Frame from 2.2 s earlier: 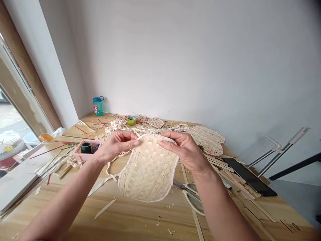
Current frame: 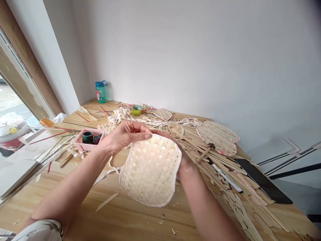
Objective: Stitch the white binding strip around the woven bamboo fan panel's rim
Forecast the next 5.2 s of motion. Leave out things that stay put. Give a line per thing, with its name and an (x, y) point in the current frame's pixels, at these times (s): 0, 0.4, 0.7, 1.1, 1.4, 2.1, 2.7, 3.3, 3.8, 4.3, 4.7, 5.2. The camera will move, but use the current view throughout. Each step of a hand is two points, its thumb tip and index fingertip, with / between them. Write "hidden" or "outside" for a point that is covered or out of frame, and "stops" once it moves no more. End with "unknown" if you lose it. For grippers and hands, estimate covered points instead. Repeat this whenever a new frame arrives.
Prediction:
woven bamboo fan panel with white rim: (151, 169) (153, 176) (150, 176) (153, 174) (149, 174) (155, 181) (145, 190) (146, 187) (151, 183) (159, 189) (158, 181) (159, 177)
sewing needle with thread: hidden hidden (164, 138) (183, 125) (192, 121) (221, 112) (152, 153) (154, 152) (160, 149) (167, 144) (165, 141) (163, 138)
left hand: (155, 135)/(151, 137) (156, 139)/(153, 140) (150, 138)/(146, 139) (154, 141)/(158, 137) (153, 141)/(156, 141) (161, 145)/(160, 146) (147, 152)/(145, 154) (149, 149)/(147, 152) (157, 147)/(157, 150) (167, 145)/(165, 148) (168, 144)/(165, 147) (173, 144)/(165, 147)
right hand: (150, 138)/(147, 133) (158, 141)/(159, 147) (172, 133)/(175, 145) (196, 122)/(197, 127) (204, 120)/(207, 124) (216, 117)/(217, 119) (159, 156)/(153, 157) (165, 158)/(155, 155) (168, 153)/(161, 153) (170, 148)/(165, 148) (168, 144)/(166, 147) (167, 142)/(165, 140)

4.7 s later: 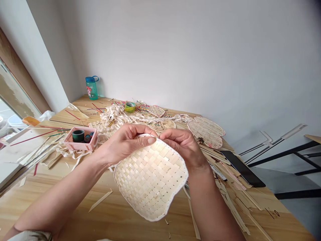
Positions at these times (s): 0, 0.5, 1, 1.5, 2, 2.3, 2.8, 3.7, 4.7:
woven bamboo fan panel with white rim: (151, 177) (153, 173) (144, 162) (145, 153) (141, 143) (146, 148) (151, 143) (151, 143) (152, 132)
sewing needle with thread: (158, 137) (155, 134) (153, 130) (203, 135) (171, 131) (159, 130) (156, 127) (156, 128) (153, 128)
left hand: (160, 139)/(158, 142) (165, 139)/(158, 143) (156, 131)/(153, 136) (148, 126)/(146, 131) (139, 120)/(142, 121) (143, 124)/(147, 126) (145, 128)/(152, 128) stops
right hand: (161, 140)/(159, 142) (160, 137)/(158, 136) (158, 132)/(154, 134) (201, 139)/(201, 140) unknown

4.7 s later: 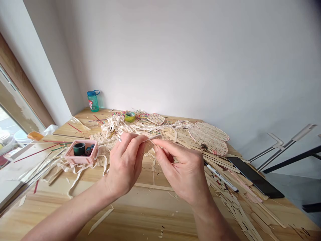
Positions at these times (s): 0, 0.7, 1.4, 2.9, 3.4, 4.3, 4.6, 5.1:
woven bamboo fan panel with white rim: (149, 145) (151, 139) (151, 139) (155, 156) (155, 156) (161, 163) stops
sewing needle with thread: (150, 141) (150, 142) (152, 145) hidden (169, 125) hidden hidden (164, 130)
left hand: (143, 141)/(149, 140) (143, 146)/(150, 141) (143, 146)/(151, 142) (154, 151)/(156, 152) (152, 149)/(152, 148) (163, 164)/(163, 159) (162, 160)/(162, 160) (160, 158)/(160, 160)
right hand: (160, 146)/(149, 149) (156, 149)/(150, 151) (155, 148)/(152, 155) (154, 139)/(155, 145) (168, 126)/(170, 130) (157, 132)/(165, 132) (157, 131)/(167, 131) (159, 130)/(171, 132)

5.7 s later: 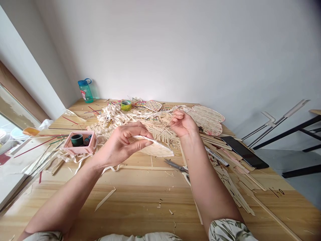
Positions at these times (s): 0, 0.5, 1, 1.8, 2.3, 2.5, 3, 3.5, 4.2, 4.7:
woven bamboo fan panel with white rim: (153, 147) (150, 146) (136, 154) (138, 162) (132, 155) (130, 152) (133, 155) (145, 151) (140, 155) (137, 156)
sewing needle with thread: (174, 112) (174, 110) hidden hidden hidden hidden (206, 98) (237, 87) (147, 146) (139, 145)
left hand: (154, 141)/(154, 144) (150, 138)/(148, 140) (140, 131)/(141, 133) (142, 132)/(141, 133) (130, 121)/(129, 121) (130, 122)/(129, 121) (136, 126)/(134, 126) (140, 139)/(142, 138) (136, 151)/(138, 150) (132, 151)/(132, 150)
right hand: (172, 110)/(183, 113) (169, 107)/(178, 112) (146, 131)/(145, 139) (149, 122)/(155, 130) (168, 114)/(174, 121) (180, 109)/(183, 113) (205, 96)/(204, 102) (229, 91)/(240, 87) (152, 144)/(150, 148) (143, 145)/(143, 152)

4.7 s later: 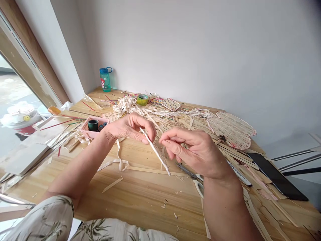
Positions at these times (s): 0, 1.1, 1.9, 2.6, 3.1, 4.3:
woven bamboo fan panel with white rim: (155, 151) (135, 149) (145, 155) (145, 159) (148, 162) (148, 171)
sewing needle with thread: (158, 141) hidden (149, 107) hidden hidden hidden
left hand: (152, 144)/(149, 144) (153, 117)/(152, 119) (149, 105)/(146, 107) (161, 122)/(154, 125) (165, 124)/(157, 126) (171, 135)/(163, 140)
right hand: (163, 141)/(162, 148) (180, 114)/(180, 115) (161, 130)/(159, 128) (172, 124)/(169, 121) (206, 184)/(205, 183) (162, 138)/(163, 143)

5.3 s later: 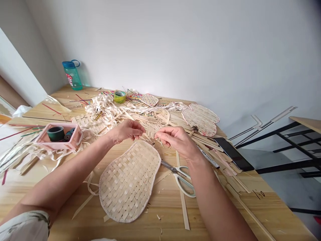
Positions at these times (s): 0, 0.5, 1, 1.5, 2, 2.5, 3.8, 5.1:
woven bamboo fan panel with white rim: (129, 181) (126, 181) (130, 182) (128, 183) (128, 185) (128, 185) (128, 185) (127, 189)
left hand: (147, 135)/(146, 132) (156, 135)/(153, 136) (155, 134)/(152, 137) (156, 133)/(153, 134) (156, 130)/(152, 132) (163, 140)/(159, 142) (150, 152)/(151, 156) (141, 146)/(139, 150)
right hand: (156, 134)/(155, 141) (169, 139)/(163, 148) unknown

